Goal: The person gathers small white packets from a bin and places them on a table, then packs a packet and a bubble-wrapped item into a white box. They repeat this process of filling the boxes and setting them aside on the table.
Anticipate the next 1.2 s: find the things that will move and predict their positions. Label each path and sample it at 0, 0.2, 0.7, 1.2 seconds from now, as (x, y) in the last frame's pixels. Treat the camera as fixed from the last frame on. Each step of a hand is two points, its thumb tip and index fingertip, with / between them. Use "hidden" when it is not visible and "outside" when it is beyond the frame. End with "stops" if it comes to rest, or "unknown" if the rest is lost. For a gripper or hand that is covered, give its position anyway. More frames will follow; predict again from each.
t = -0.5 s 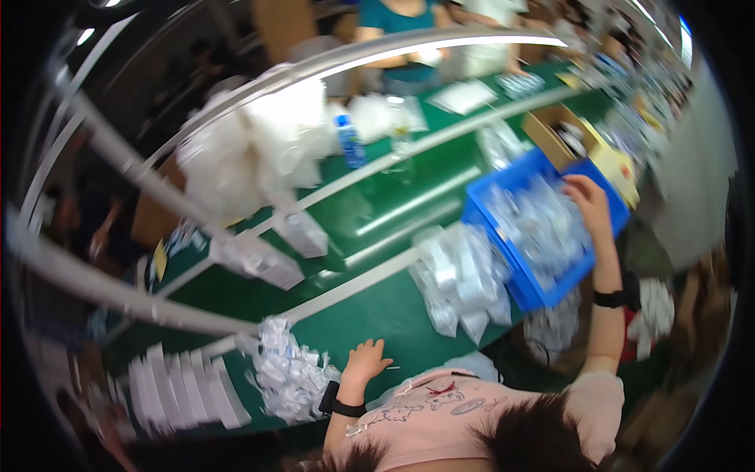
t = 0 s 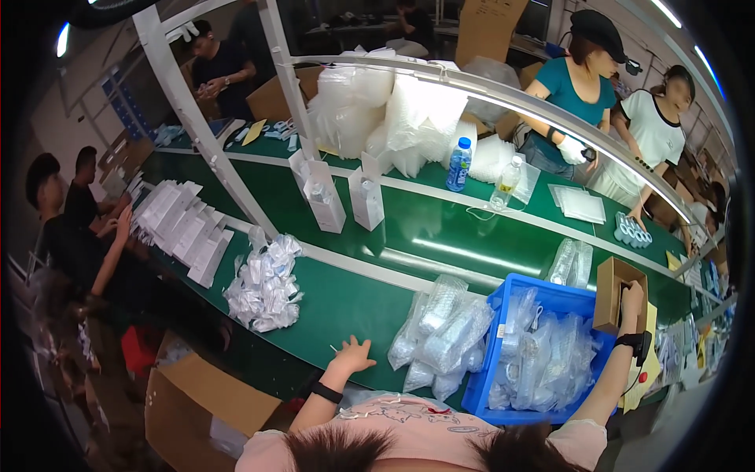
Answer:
right hand: (627, 288)/(629, 285) (623, 290)/(625, 288) (621, 289)/(622, 289) (652, 268)/(658, 269)

